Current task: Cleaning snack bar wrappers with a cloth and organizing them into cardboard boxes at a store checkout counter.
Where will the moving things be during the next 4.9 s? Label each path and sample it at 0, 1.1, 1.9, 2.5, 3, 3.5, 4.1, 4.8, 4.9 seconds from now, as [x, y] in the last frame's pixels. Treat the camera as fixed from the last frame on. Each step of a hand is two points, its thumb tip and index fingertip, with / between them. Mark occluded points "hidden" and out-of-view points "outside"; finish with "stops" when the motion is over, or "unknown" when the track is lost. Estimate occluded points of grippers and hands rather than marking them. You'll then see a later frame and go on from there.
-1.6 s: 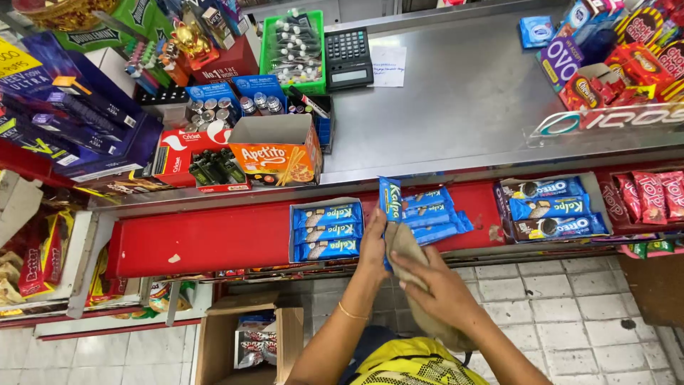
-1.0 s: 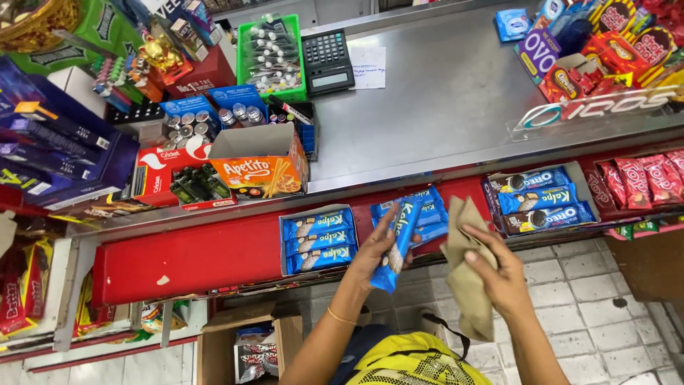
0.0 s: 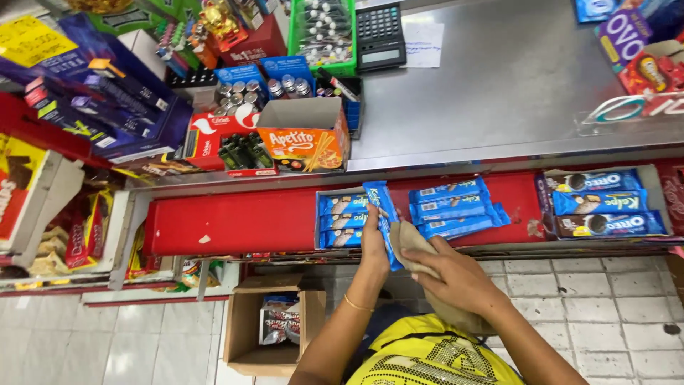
beige cleaning cloth: [430, 273] [498, 296] [519, 298] [664, 322] [603, 287] [529, 256] [457, 240] [511, 297] [513, 291]
blue Kalpa wafer bar: [384, 222] [364, 233] [350, 236] stops
blue Kalpa wafer bar: [449, 191] [449, 191] [449, 191] [449, 191] [463, 189] [525, 220] [446, 202] [445, 212] [464, 219]
left hand: [367, 202]/[390, 205] [362, 228]/[374, 222] [396, 216]/[387, 201] [445, 217]/[450, 196] [450, 215]/[458, 191] [464, 202]/[493, 209] [422, 197]/[435, 190] [413, 189]/[423, 183] [434, 198]/[435, 183]
right hand: [418, 276]/[404, 257] [489, 285]/[486, 257] [509, 287]/[510, 258] outside/[682, 292] [667, 287]/[639, 261] [531, 244]/[537, 214] [453, 264]/[443, 235] [499, 294]/[482, 271] [507, 285]/[495, 255]

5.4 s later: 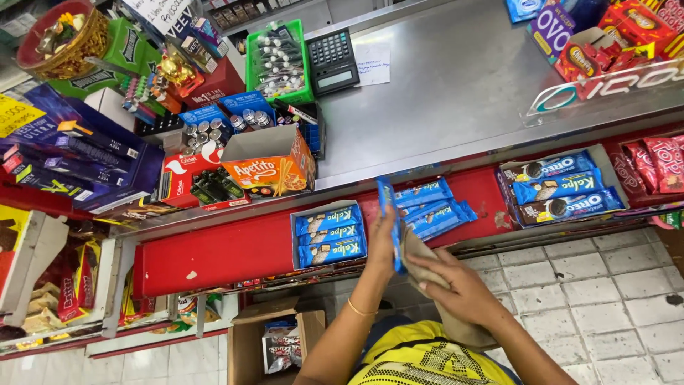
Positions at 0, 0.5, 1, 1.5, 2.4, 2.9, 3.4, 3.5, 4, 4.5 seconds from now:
beige cleaning cloth: [436, 287] [417, 221] [477, 253] [428, 242] [525, 307] [532, 257] [587, 299] [588, 277] [499, 265] [426, 283]
blue Kalpa wafer bar: [391, 222] [400, 258] [359, 250] [390, 234] [438, 224] [489, 248] [484, 245] [503, 251] [469, 232] [382, 249]
left hand: [391, 209]/[403, 210] [385, 219]/[409, 231] [357, 238]/[371, 227] [373, 215]/[395, 211] [421, 202]/[430, 202] [486, 219]/[484, 213] [455, 214]/[487, 222] [472, 218]/[512, 234] [447, 212]/[470, 219] [352, 233]/[384, 232]
right hand: [425, 285]/[412, 254] [427, 248]/[412, 223] [464, 245]/[453, 219] [429, 260]/[420, 225] [516, 310]/[495, 280] [522, 257]/[523, 223] [566, 295]/[551, 266] [570, 274]/[567, 240] [503, 292]/[481, 264] [444, 310]/[418, 290]

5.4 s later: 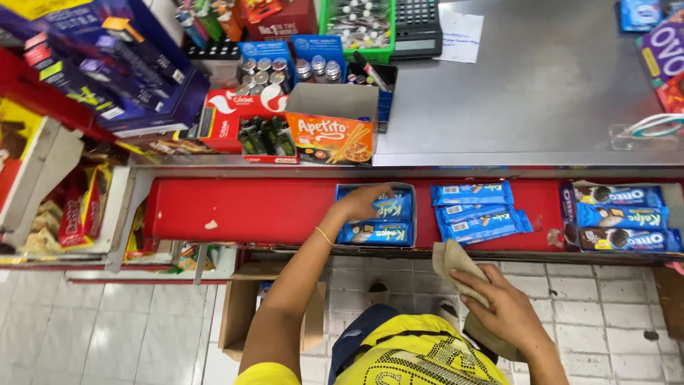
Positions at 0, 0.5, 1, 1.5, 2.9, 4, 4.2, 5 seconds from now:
beige cleaning cloth: [465, 280] [480, 290] [477, 283] [489, 284] [619, 348] [643, 305] [635, 280] [521, 304]
blue Kalpa wafer bar: [478, 225] [478, 225] [478, 225] [478, 225] [491, 203] [565, 255] [559, 292] [494, 223]
left hand: [372, 214]/[389, 194] [375, 221]/[391, 199] [381, 221]/[387, 201] [397, 228]/[383, 201] [500, 216]/[494, 190] [560, 240]/[567, 239] [573, 254]/[575, 260] [476, 218]/[506, 231]
right hand: [471, 304]/[456, 275] [480, 310]/[468, 281] [481, 305]/[466, 277] [493, 305]/[478, 278] [608, 345]/[609, 315] [625, 309]/[633, 275] [637, 311]/[628, 281] [540, 339]/[507, 305]

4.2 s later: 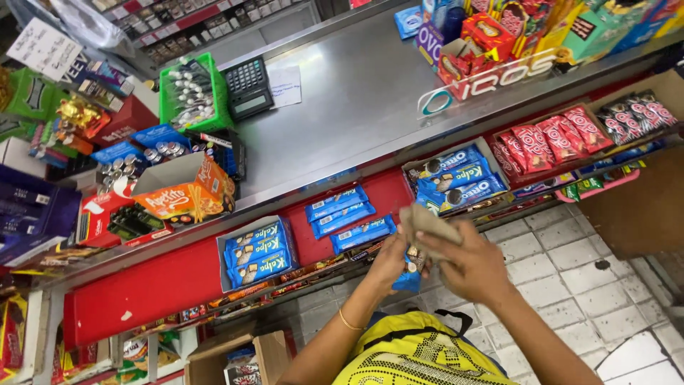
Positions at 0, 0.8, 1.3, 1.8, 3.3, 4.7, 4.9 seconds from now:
beige cleaning cloth: [432, 233] [357, 288] [348, 265] [253, 300] [314, 288] [325, 285] [328, 285]
blue Kalpa wafer bar: [411, 264] [321, 230] [259, 271] [222, 275] [234, 231] [254, 245] [256, 245]
left hand: [402, 229]/[418, 233] [308, 229]/[339, 230] [267, 260]/[272, 245] [231, 266]/[235, 253] [247, 240]/[252, 232] [265, 242]/[262, 234] [262, 243]/[259, 238]
right hand: [445, 257]/[424, 236] [379, 312]/[346, 292] [342, 268]/[330, 242] [251, 303]/[229, 280] [307, 297]/[299, 275] [322, 297]/[315, 270] [325, 298]/[318, 272]

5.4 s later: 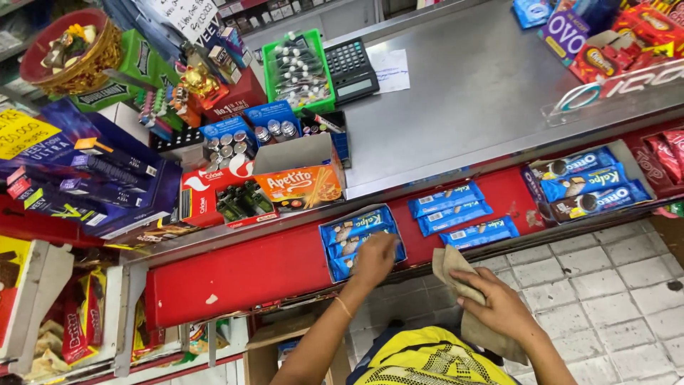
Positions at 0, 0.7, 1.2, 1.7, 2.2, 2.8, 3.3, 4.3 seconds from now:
beige cleaning cloth: [466, 289] [519, 294] [519, 272] [428, 247] [354, 268] [339, 292] [376, 302] [421, 301]
blue Kalpa wafer bar: [479, 234] [479, 234] [489, 239] [410, 226] [319, 289] [318, 351] [395, 363] [388, 365]
left hand: [390, 245]/[395, 239] [478, 244]/[470, 229] [476, 243]/[475, 229] [406, 242]/[408, 227] [318, 296]/[335, 284] [336, 343]/[325, 328] [394, 340]/[384, 326] [406, 382]/[374, 327]
right hand: [463, 305]/[452, 274] [515, 319]/[514, 286] [517, 299]/[515, 273] [437, 275]/[421, 251] [374, 286]/[355, 273] [356, 297]/[334, 292] [405, 303]/[382, 306] [418, 312]/[391, 297]

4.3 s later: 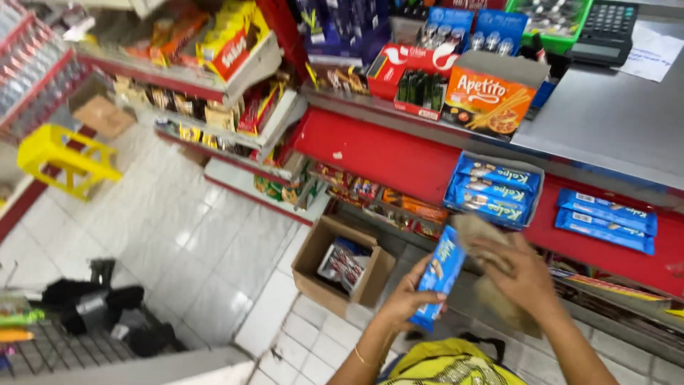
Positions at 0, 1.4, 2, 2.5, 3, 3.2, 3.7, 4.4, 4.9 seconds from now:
beige cleaning cloth: [494, 262] [400, 260] [468, 265] [565, 217] [581, 205] [585, 211] [577, 208] [465, 187] [502, 196]
blue Kalpa wafer bar: [438, 276] [370, 232] [392, 192] [510, 207] [520, 213] [514, 207] [466, 176] [433, 166] [418, 177]
left hand: [440, 300]/[438, 253] [367, 231]/[368, 211] [385, 189]/[378, 173] [519, 220]/[502, 179] [525, 233]/[519, 192] [518, 223]/[512, 186] [474, 184]/[464, 156] [433, 161]/[430, 154] [404, 171]/[407, 168]
right hand: [483, 268]/[471, 241] [400, 272]/[389, 246] [472, 287]/[454, 270] [555, 229]/[547, 202] [569, 211]/[561, 189] [576, 208]/[573, 181] [569, 201]/[579, 167] [470, 203]/[454, 186] [511, 219]/[496, 203]

